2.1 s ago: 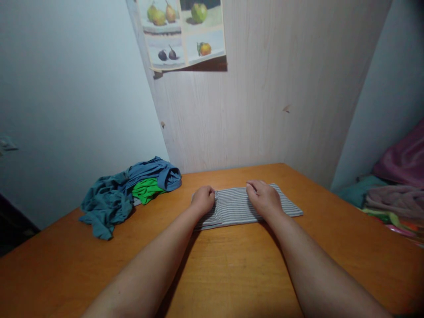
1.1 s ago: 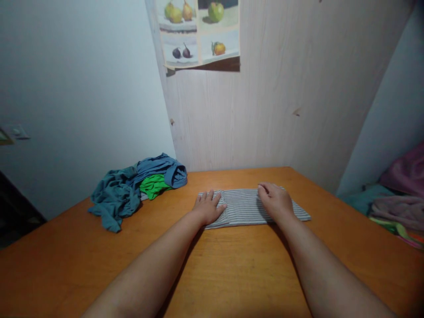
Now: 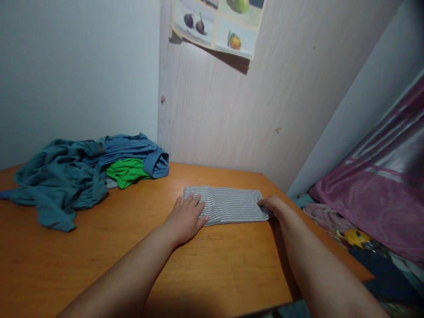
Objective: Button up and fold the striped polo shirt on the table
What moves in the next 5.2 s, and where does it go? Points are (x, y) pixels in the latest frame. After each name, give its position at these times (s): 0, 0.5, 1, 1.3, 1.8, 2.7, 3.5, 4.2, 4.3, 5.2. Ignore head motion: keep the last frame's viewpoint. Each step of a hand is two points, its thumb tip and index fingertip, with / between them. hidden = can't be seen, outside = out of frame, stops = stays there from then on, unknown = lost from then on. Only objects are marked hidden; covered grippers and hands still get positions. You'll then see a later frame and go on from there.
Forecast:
striped polo shirt: (227, 205) (221, 204) (219, 206) (216, 207) (214, 205) (213, 206) (212, 206) (216, 206) stops
right hand: (256, 203)/(262, 204) (247, 197)/(244, 195) (231, 199)/(231, 198) (221, 197)/(227, 202) (220, 203)/(223, 203) (233, 218)/(234, 219) (214, 200)/(215, 192) (229, 193)/(227, 189) (230, 192)/(230, 187) (230, 189)/(229, 189)

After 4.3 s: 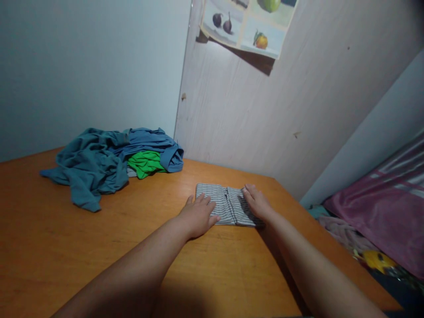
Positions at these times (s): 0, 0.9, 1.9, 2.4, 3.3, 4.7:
striped polo shirt: (227, 205) (227, 205) (229, 204) (220, 200) (213, 211) (226, 213)
left hand: (219, 218)/(216, 206) (220, 219)/(216, 207) (237, 251)/(239, 224) (238, 259)/(238, 226) (213, 202)/(212, 210) (209, 196)/(213, 195)
right hand: (241, 193)/(241, 188) (241, 190)/(240, 190) (249, 198)/(254, 200) (232, 186)/(234, 187) (223, 185)/(223, 190) (253, 207)/(247, 199)

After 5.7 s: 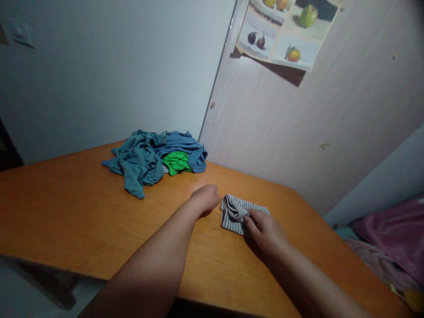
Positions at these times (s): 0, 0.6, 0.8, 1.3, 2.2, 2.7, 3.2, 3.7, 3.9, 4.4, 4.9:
striped polo shirt: (240, 216) (244, 216) (242, 216) (242, 214) (246, 217) (249, 218) (247, 218) (244, 218) stops
left hand: (218, 197)/(216, 199) (230, 203)/(229, 197) (225, 197)/(226, 198) (222, 198)/(225, 198) (236, 212)/(234, 199) (231, 223)/(239, 218) (231, 219)/(231, 222) (245, 213)/(244, 200) (245, 218)/(242, 202) (248, 222)/(243, 205) (247, 222)/(241, 205)
right hand: (246, 218)/(243, 217) (255, 204)/(250, 208) (247, 217)/(244, 215) (244, 228)/(240, 226) (281, 229)/(278, 233) (274, 235)/(272, 237) (273, 237)/(277, 245) (284, 224)/(283, 234) (278, 206)/(268, 204) (246, 217)/(250, 204) (253, 215)/(250, 204)

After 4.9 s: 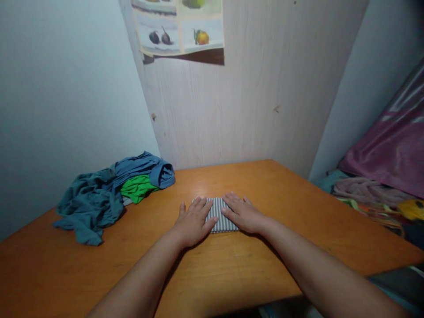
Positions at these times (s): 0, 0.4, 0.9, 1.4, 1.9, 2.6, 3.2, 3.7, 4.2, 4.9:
left hand: (217, 219)/(213, 203) (217, 216)/(212, 202) (229, 214)/(225, 198) (229, 218)/(226, 198) (232, 220)/(230, 198) (235, 224)/(231, 202) (218, 195)/(215, 183) (219, 209)/(216, 200) (220, 210)/(216, 201) (182, 191)/(189, 187)
right hand: (223, 209)/(223, 197) (243, 185)/(242, 192) (245, 187)/(242, 191) (235, 198)/(233, 196) (234, 199)/(231, 199) (229, 197)/(225, 191) (231, 197)/(228, 188) (222, 220)/(221, 202) (220, 219)/(221, 201) (216, 212)/(221, 198)

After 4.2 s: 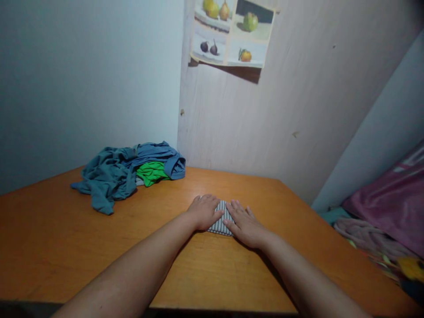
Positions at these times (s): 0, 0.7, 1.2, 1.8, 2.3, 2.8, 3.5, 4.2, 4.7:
left hand: (225, 213)/(222, 204) (195, 186)/(199, 184) (192, 183)/(201, 186) (194, 184)/(201, 189) (194, 183)/(202, 188) (216, 214)/(219, 203) (216, 217)/(219, 205) (215, 215)/(217, 204) (198, 188)/(203, 188)
right hand: (225, 221)/(227, 205) (222, 214)/(227, 202) (199, 209)/(205, 199) (197, 210)/(205, 198) (193, 211)/(201, 198) (218, 207)/(227, 199) (228, 201)/(233, 197) (248, 201)/(246, 204) (233, 203)/(232, 201)

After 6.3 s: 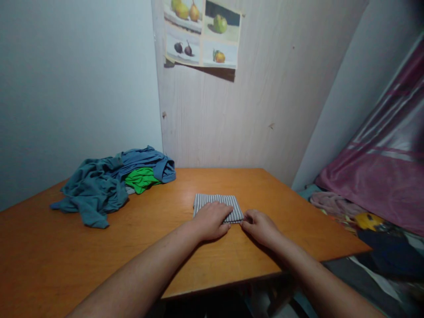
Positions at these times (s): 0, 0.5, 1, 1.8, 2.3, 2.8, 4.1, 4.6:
striped polo shirt: (217, 207) (215, 207) (237, 195) (230, 216) stops
left hand: (229, 226)/(234, 215) (236, 211)/(233, 209) (230, 170)/(228, 170) (206, 213)/(202, 209) (220, 197)/(221, 192) (228, 213)/(224, 202) (201, 190)/(204, 197) (210, 204)/(211, 201)
right hand: (244, 223)/(246, 225) (238, 209)/(240, 215) (251, 199)/(240, 193) (250, 187)/(246, 193) (233, 208)/(237, 200) unknown

